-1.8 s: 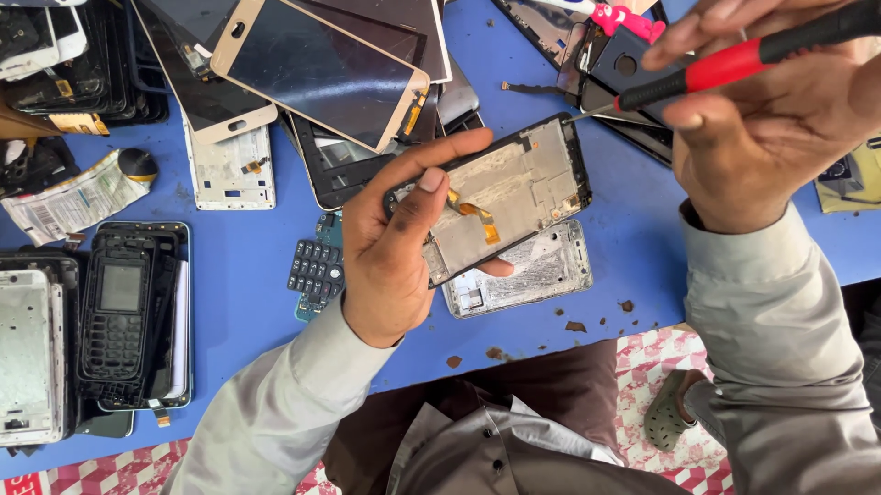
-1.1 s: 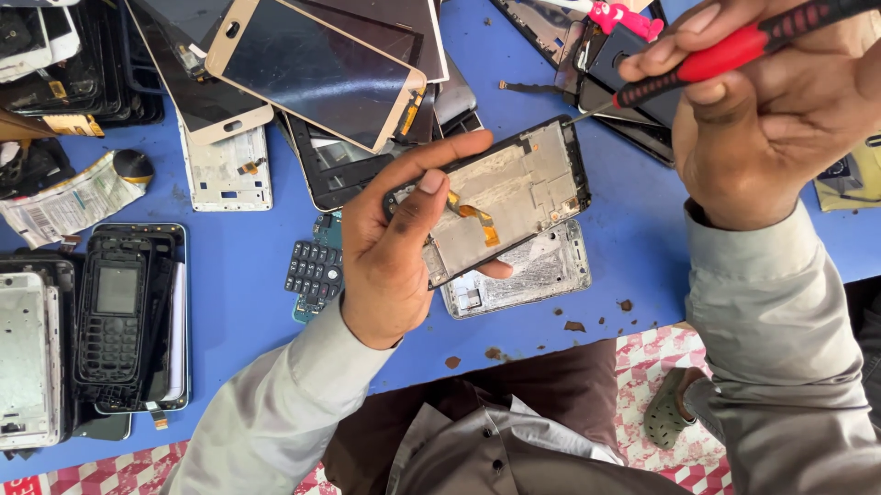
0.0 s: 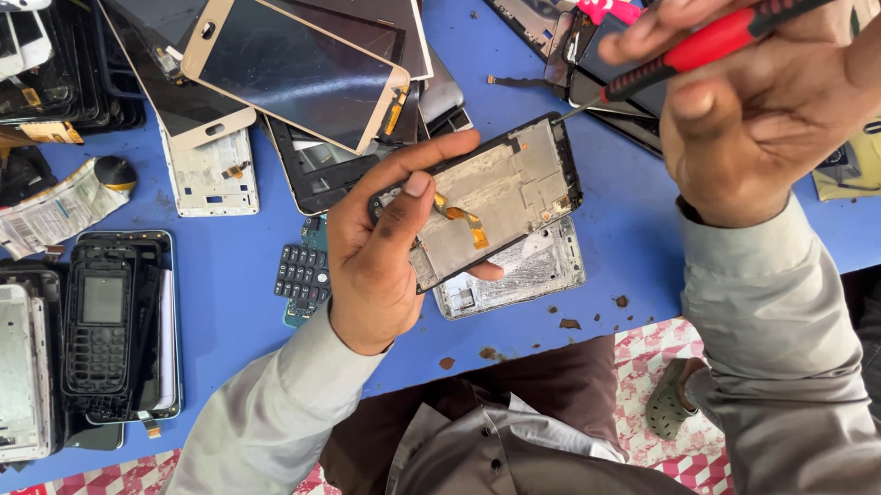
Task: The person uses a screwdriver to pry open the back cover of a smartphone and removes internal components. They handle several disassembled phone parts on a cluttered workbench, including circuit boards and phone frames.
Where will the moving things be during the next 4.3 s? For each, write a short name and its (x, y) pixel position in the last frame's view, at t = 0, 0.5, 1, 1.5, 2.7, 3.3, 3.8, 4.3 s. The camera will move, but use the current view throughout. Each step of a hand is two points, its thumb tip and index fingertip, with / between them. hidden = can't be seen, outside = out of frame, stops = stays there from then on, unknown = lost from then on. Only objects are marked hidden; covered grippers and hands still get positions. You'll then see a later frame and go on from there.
black phone display frame with orange flex cable: (482, 201) (482, 201) (482, 202) (480, 202) (481, 200) (478, 199) (491, 225) (495, 247)
red and black screwdriver: (709, 44) (717, 44) (710, 49) (716, 48) (692, 40) outside (621, 5) (569, 14)
left hand: (419, 180)/(467, 142) (419, 182)/(468, 142) (422, 181)/(471, 141) (419, 179)/(468, 140) (422, 180)/(470, 139) (415, 181)/(462, 138) (463, 192)/(501, 171) (480, 217)/(478, 209)
right hand: (668, 62)/(690, 50) (661, 99)/(674, 37) (644, 75)/(678, 46) (677, 67)/outside (667, 66)/outside (747, 7)/outside outside (546, 39)/outside

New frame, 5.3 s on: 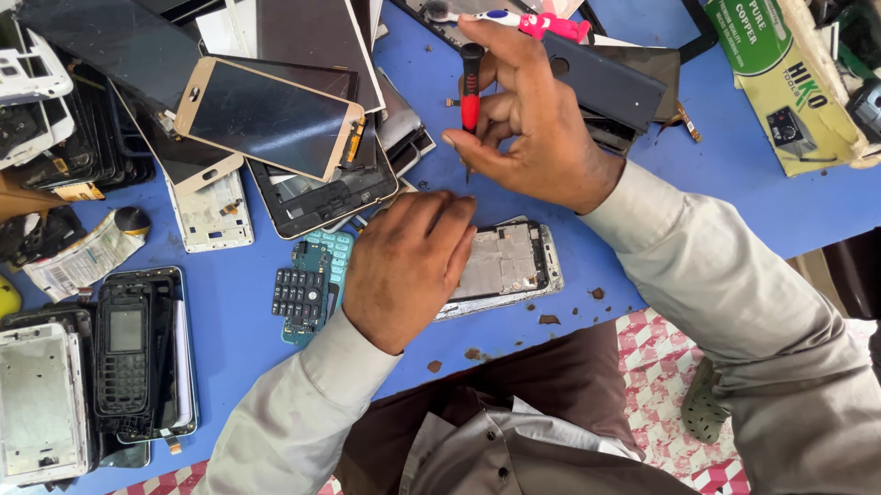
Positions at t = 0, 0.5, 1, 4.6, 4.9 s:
red and black screwdriver: (469, 110) (473, 110) (500, 70) (531, 24) (530, 28)
right hand: (453, 138)/(482, 28) (453, 135)/(490, 23) (474, 91)/outside (525, 49)/(527, 48) (512, 40)/(522, 37)

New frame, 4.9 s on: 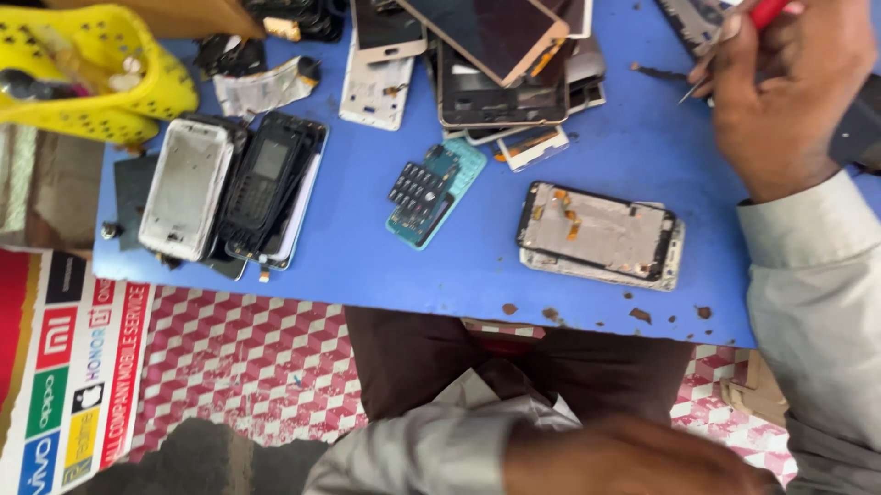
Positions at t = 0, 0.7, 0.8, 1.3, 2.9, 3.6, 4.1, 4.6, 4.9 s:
red and black screwdriver: (764, 14) (619, 114) (619, 113) (668, 78) (706, 21) (723, 10) (737, 2) outside (776, 25)
teal keypad and circuit board with black keys: (431, 193) (433, 190) (432, 187) (382, 192) hidden hidden hidden (350, 197) (350, 197)
left hand: outside (452, 228)/(434, 185) (442, 224)/(429, 187) (393, 222)/(379, 199) unknown
right hand: (737, 22)/(749, 22) (591, 158)/(582, 138) (593, 158)/(586, 143) (620, 123)/(629, 105) (641, 66)/(650, 24) unknown

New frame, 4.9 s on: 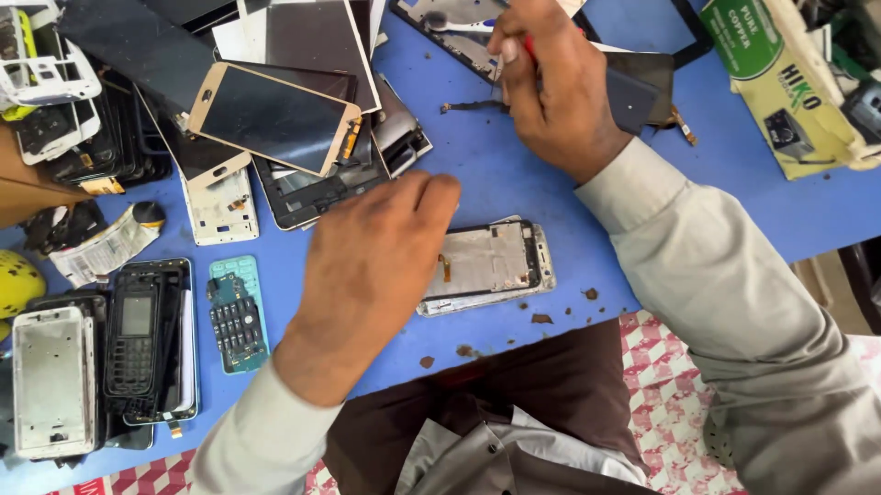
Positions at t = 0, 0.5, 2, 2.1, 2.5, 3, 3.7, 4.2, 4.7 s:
black phone display frame with orange flex cable: (468, 263) (468, 263) (496, 265) (495, 263) (495, 267) (458, 284) (371, 207) (330, 192) (353, 166)
red and black screwdriver: (527, 48) (514, 78) (523, 77) (522, 75) (523, 76) (522, 70) (541, 90) (476, 226) (503, 263)
left hand: (434, 221)/(433, 206) (452, 215)/(459, 190) (495, 317)/(495, 234) (494, 315)/(494, 233) (488, 313)/(496, 223) (483, 304)/(475, 253) (244, 184)/(406, 101) (203, 251)/(315, 75) (374, 208)/(274, 54)
right hand: (514, 49)/outside (486, 76)/(501, 20) (494, 66)/(502, 19) (499, 65)/(507, 21) (496, 62)/(506, 20) (497, 62)/(509, 16) (493, 67)/(514, 38) (424, 269)/(424, 159) (454, 278)/(450, 216)

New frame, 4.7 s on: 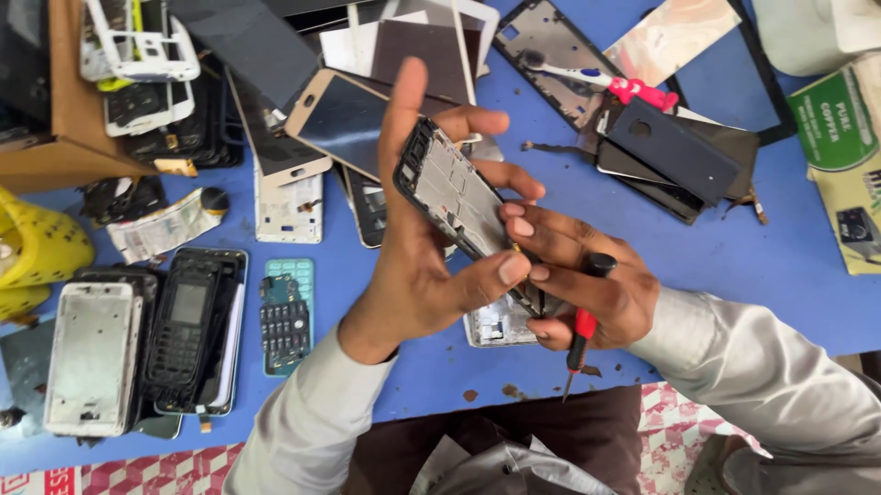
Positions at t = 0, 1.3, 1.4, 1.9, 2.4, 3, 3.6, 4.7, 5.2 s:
black phone display frame with orange flex cable: (465, 209) (412, 188) (397, 190) (360, 187) (384, 176) (386, 157) (410, 163) (421, 159) (478, 218)
red and black screwdriver: (585, 323) (623, 243) (612, 249) (536, 266) (486, 258) (487, 260) (491, 235) (545, 225) (578, 238)
left hand: (505, 267)/(404, 84) (446, 221)/(345, 70) (396, 211)/(336, 62) (291, 180)/(326, 59) (303, 168)/(379, 65) (306, 175)/(377, 64) (336, 178)/(366, 62) (382, 203)/(402, 78) (501, 277)/(464, 118)
right hand: (525, 325)/(542, 268) (656, 263)/(570, 180) (648, 265)/(556, 207) (519, 299)/(507, 234) (510, 262)/(491, 248) (521, 264)/(500, 247) (531, 255)/(506, 226) (533, 230)/(552, 202) (528, 231)/(532, 216)

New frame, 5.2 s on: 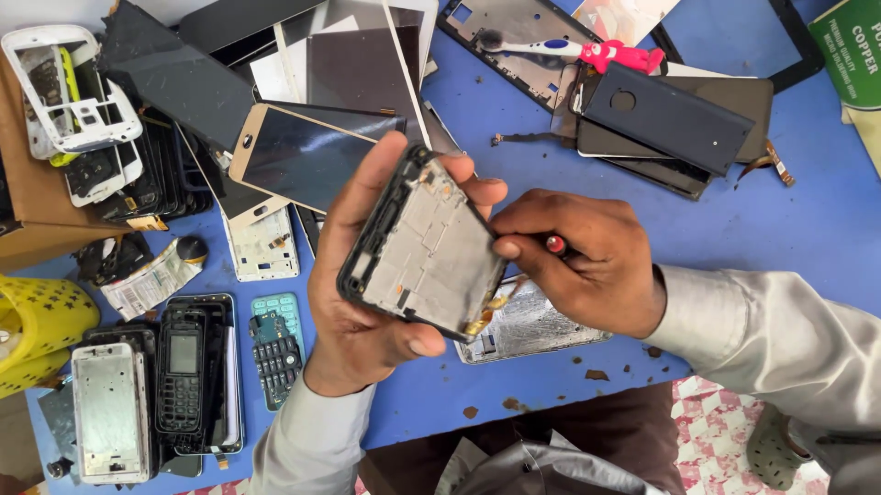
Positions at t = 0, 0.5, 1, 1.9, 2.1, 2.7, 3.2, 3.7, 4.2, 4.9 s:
black phone display frame with orange flex cable: (429, 247) (438, 257) (453, 265) (475, 200) (488, 207) (524, 216) (532, 203) (512, 214) (503, 211) (479, 250)
red and black screwdriver: (555, 245) (562, 247) (571, 260) (576, 271) (588, 275) (593, 246) (602, 228) (600, 226) (604, 222) (597, 231)
left hand: (426, 344)/(396, 141) (460, 359)/(394, 153) (471, 369)/(412, 160) (441, 244)/(401, 169) (435, 244)/(399, 183) (458, 255)/(434, 190) (493, 293)/(463, 218) (475, 288)/(458, 213) (452, 271)/(450, 215) (465, 367)/(457, 154)
right hand: (500, 243)/(501, 227) (507, 234)/(510, 225) (510, 234)/(519, 230) (516, 242)/(548, 220) (525, 246)/(561, 222) (539, 232)/(558, 206) (554, 221)/(549, 202) (552, 217)/(544, 206) (555, 216)/(536, 192) (546, 232)/(527, 217)

